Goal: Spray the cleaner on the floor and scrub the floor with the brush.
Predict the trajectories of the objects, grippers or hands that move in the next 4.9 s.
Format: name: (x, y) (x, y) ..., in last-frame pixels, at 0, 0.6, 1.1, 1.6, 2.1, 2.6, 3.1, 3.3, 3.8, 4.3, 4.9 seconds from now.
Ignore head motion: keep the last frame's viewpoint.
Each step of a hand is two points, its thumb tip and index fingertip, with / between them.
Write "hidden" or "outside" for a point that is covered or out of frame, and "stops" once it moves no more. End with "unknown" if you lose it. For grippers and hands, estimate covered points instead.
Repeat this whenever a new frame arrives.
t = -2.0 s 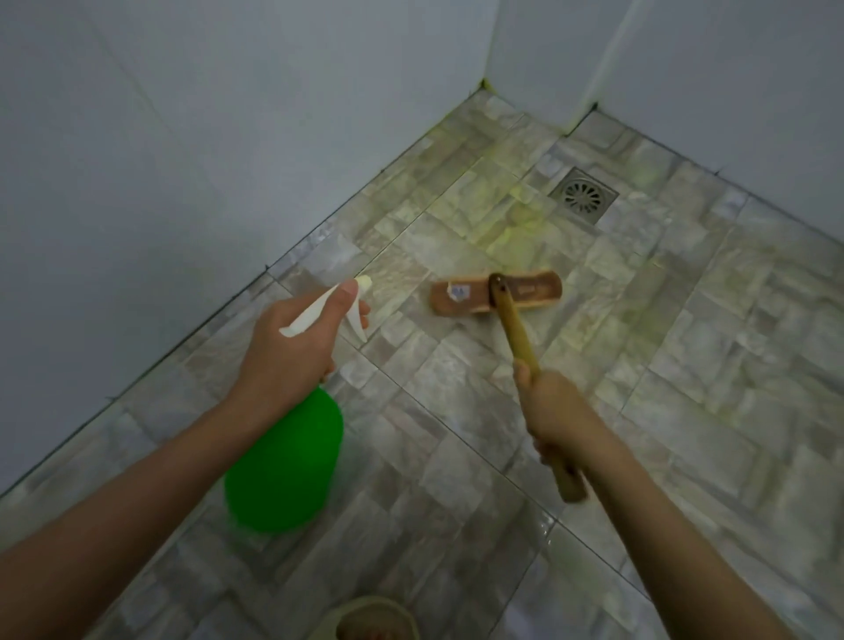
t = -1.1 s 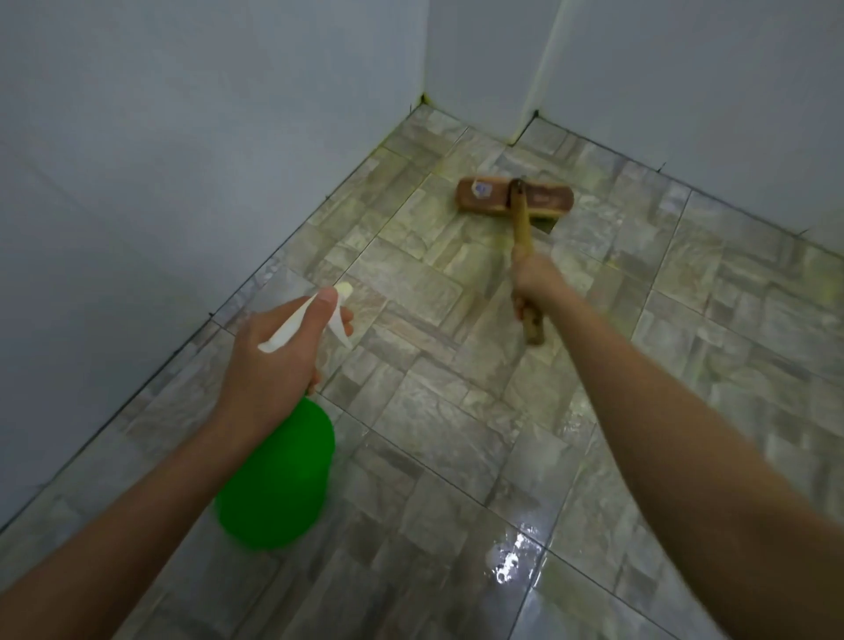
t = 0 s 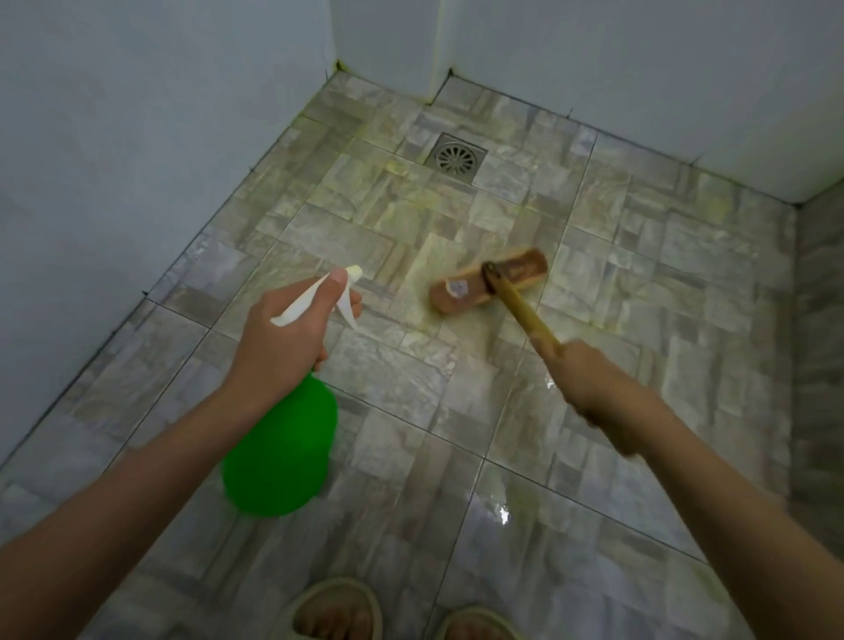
green spray bottle with white trigger: (283, 429) (291, 448) (310, 459) (310, 434) (278, 401) (162, 362) (89, 343) (100, 340) (114, 343) (111, 343) (142, 309)
wooden scrub brush with handle: (505, 293) (494, 357) (530, 300) (521, 247) (477, 229) (393, 189) (337, 190) (358, 206) (363, 208) (261, 199) (291, 159)
left hand: (334, 262)/(362, 291) (348, 281)/(374, 311) (377, 290)/(397, 330) (374, 258)/(395, 294) (306, 227)/(339, 256) (206, 194)/(242, 225) (118, 178)/(161, 214) (131, 174)/(170, 201) (146, 183)/(183, 205) (137, 180)/(180, 212) (156, 149)/(195, 181)
right hand: (528, 332)/(550, 373) (525, 408)/(555, 457) (553, 341)/(572, 377) (545, 277)/(566, 312) (496, 256)/(512, 293) (400, 209)/(395, 231) (333, 218)/(320, 248) (349, 237)/(334, 267) (368, 248)/(370, 284) (291, 221)/(321, 248) (336, 179)/(378, 200)

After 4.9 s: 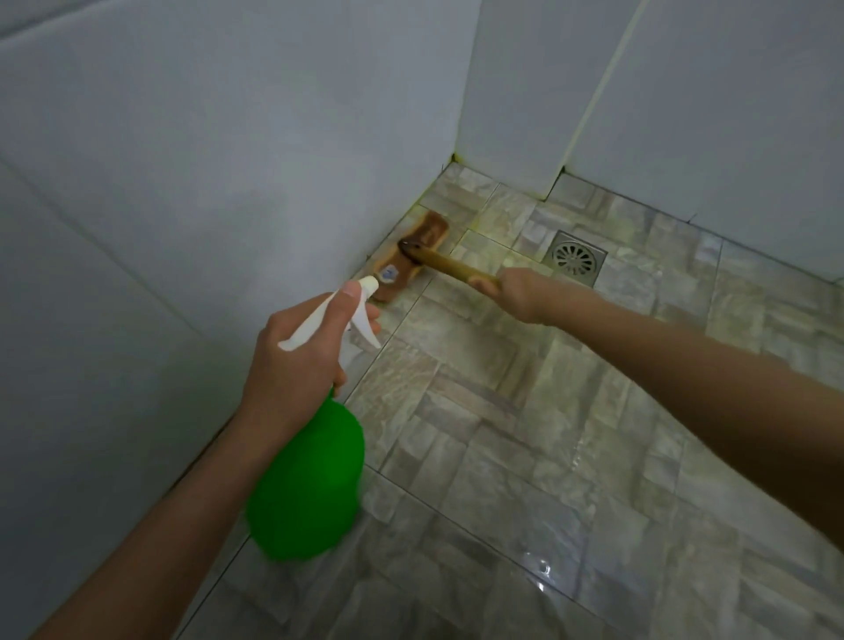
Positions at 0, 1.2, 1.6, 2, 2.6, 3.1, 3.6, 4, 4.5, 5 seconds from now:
green spray bottle with white trigger: (310, 462) (364, 448) (369, 463) (362, 481) (364, 534) outside outside outside outside outside
wooden scrub brush with handle: (425, 257) (492, 208) (549, 233) (558, 255) (492, 304) (464, 363) (534, 444) (636, 486) outside outside
left hand: (349, 275)/(379, 308) (385, 277)/(418, 303) (388, 280)/(425, 305) (384, 293)/(427, 317) (412, 330)/(442, 357) (347, 398)/(387, 430) (382, 466)/(409, 493) (442, 481)/(462, 515) (574, 527)/(572, 545) (632, 594)/(634, 634)
right hand: (471, 282)/(510, 307) (529, 214)/(570, 229) (591, 246)/(640, 269) (607, 274)/(641, 302) (548, 325)/(594, 347) (518, 379)/(570, 399) (608, 491)/(664, 529) (723, 565)/(774, 616) outside outside

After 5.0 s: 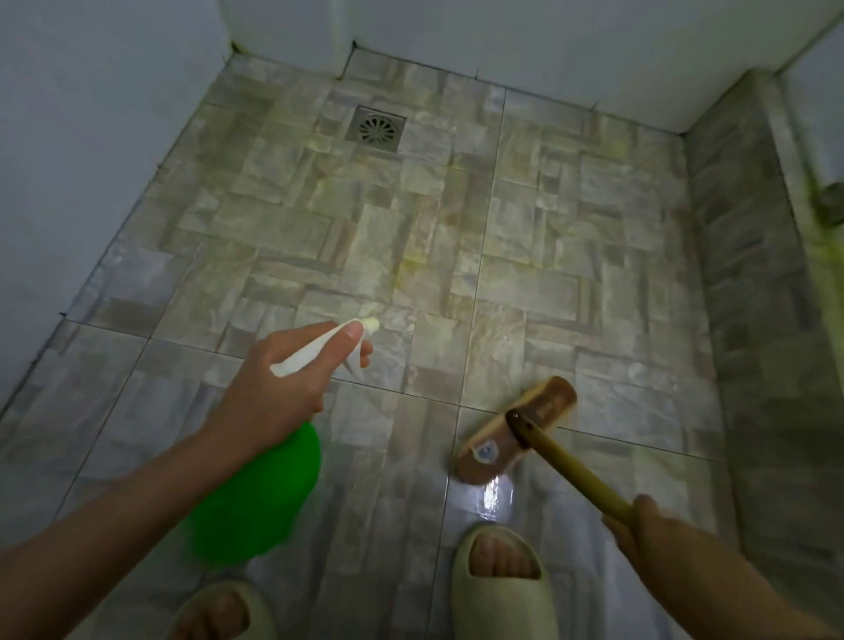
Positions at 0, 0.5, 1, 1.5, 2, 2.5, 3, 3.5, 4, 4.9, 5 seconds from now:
green spray bottle with white trigger: (262, 478) (351, 453) (468, 460) (492, 476) (501, 446) (515, 396) (525, 345) (485, 291) (422, 264) (464, 222) (477, 223)
wooden scrub brush with handle: (537, 439) (629, 447) (692, 537) (698, 523) (717, 504) (699, 382) (697, 289) (592, 266) (549, 223) (618, 180) (632, 212)
left hand: (353, 320)/(373, 353) (493, 360)/(479, 393) (627, 426)/(550, 439) (646, 420)/(586, 438) (623, 358)/(603, 395) (638, 290)/(606, 337) (628, 228)/(606, 278) (606, 174)/(574, 234) (535, 144)/(521, 194) (579, 124)/(557, 172) (593, 131)/(567, 178)
right hand: (592, 507)/(623, 520) (672, 512)/(689, 551) (750, 633)/outside (737, 606)/outside (740, 575)/(771, 638) (721, 445)/(743, 482) (713, 332)/(706, 360) (612, 315)/(622, 338) (575, 264)/(585, 288) (630, 211)/(636, 239) (656, 248)/(655, 276)

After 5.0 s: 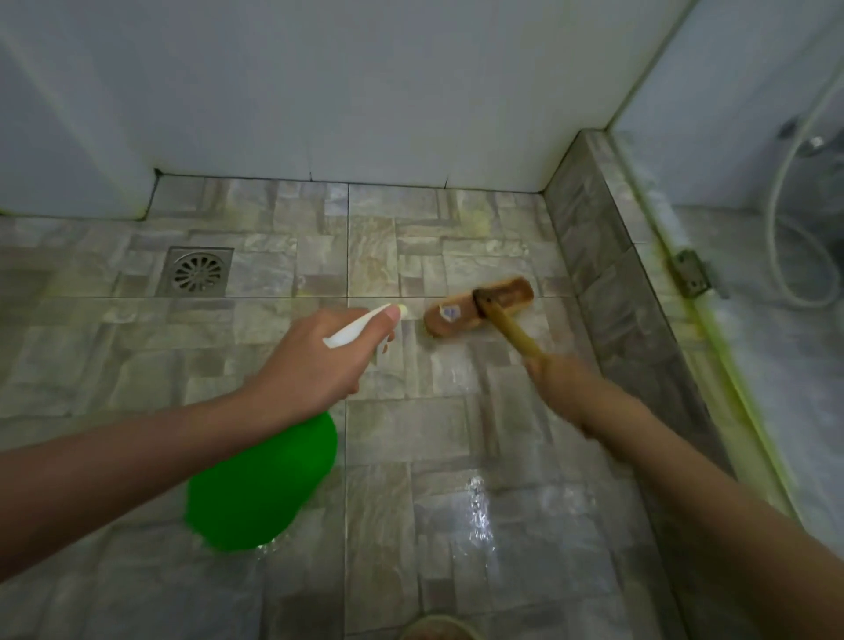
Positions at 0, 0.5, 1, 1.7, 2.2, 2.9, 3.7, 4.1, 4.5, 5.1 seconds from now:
green spray bottle with white trigger: (268, 462) (336, 420) (353, 386) (329, 383) (293, 386) (137, 504) outside outside outside outside
wooden scrub brush with handle: (496, 315) (543, 337) (527, 282) (490, 197) (438, 222) (342, 248) (311, 488) (281, 464) (263, 429) (194, 306)
left hand: (393, 299)/(388, 344) (414, 254)/(411, 302) (423, 230)/(408, 280) (391, 234)/(390, 270) (349, 227)/(364, 271) (228, 295)/(255, 332) outside/(39, 408) outside outside outside
right hand: (530, 355)/(538, 382) (571, 386)/(581, 421) (542, 324)/(547, 350) (497, 224)/(505, 256) (458, 257)/(460, 280) (370, 283)/(394, 305) (364, 545)/(406, 553) (336, 521)/(376, 525) (315, 482)/(354, 494) (233, 341)/(274, 356)

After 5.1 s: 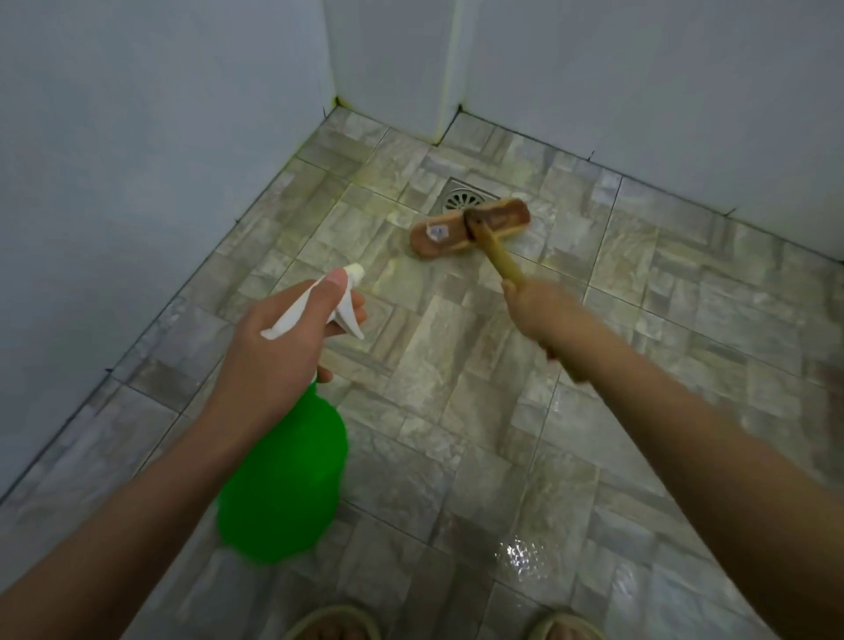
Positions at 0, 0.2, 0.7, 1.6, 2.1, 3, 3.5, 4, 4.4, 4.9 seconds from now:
green spray bottle with white trigger: (285, 457) (289, 464) (325, 459) (348, 442) (306, 467) (308, 403) (269, 417) (200, 432) (180, 420) (202, 402)
wooden scrub brush with handle: (484, 238) (497, 296) (523, 337) (579, 325) (520, 271) (526, 182) (479, 147) (381, 116) (311, 134) (336, 152)
left hand: (330, 266)/(361, 274) (324, 266)/(357, 268) (354, 265)/(384, 267) (377, 263)/(405, 264) (329, 275)/(359, 276) (330, 239)/(369, 248) (282, 249)/(322, 268) (204, 258)/(255, 273) (175, 237)/(229, 268) (177, 228)/(237, 250)
right hand: (503, 281)/(523, 310) (528, 347)/(547, 376) (566, 398)/(590, 426) (626, 386)/(650, 419) (555, 322)/(580, 352) (547, 229)/(550, 258) (505, 180)/(510, 211) (434, 170)/(467, 204) (343, 138)/(378, 163) (361, 152)/(377, 169)

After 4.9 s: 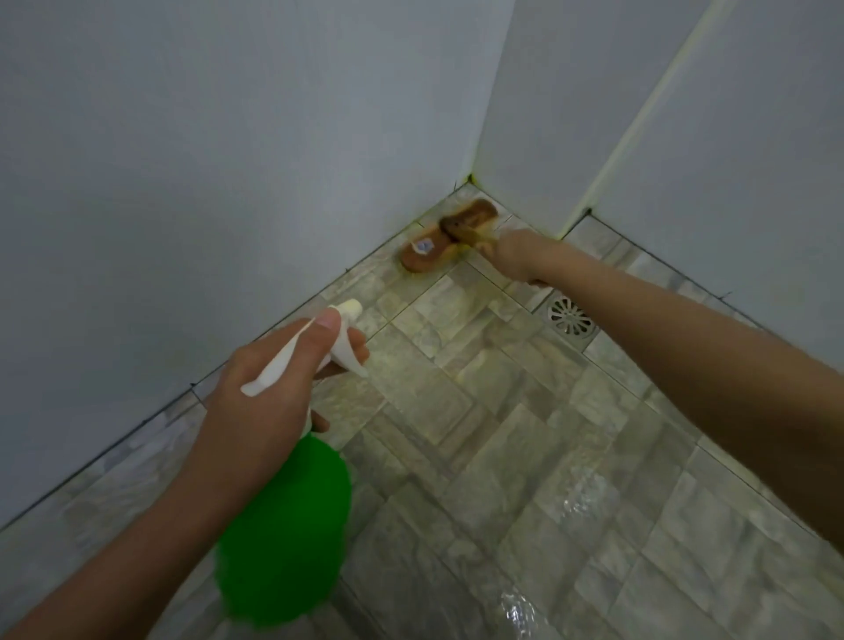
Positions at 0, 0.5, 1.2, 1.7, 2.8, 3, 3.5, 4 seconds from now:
green spray bottle with white trigger: (286, 509) (280, 519) (301, 504) (313, 513) (255, 565) (250, 561) (197, 576) (188, 577)
wooden scrub brush with handle: (462, 234) (446, 220) (513, 262) (539, 279) (452, 269) (416, 267) (396, 286) (439, 237)
left hand: (319, 316)/(362, 343) (327, 334)/(365, 359) (343, 343)/(386, 364) (372, 344)/(396, 374) (308, 375)/(354, 391) (298, 374)/(336, 389) (237, 373)/(284, 393) (234, 376)/(278, 391)
right hand: (487, 242)/(495, 258) (473, 231)/(481, 239) (531, 268)/(573, 286) (559, 294)/(599, 318) (470, 280)/(489, 302) (440, 288)/(469, 316) (422, 310)/(455, 338) (454, 262)/(477, 288)

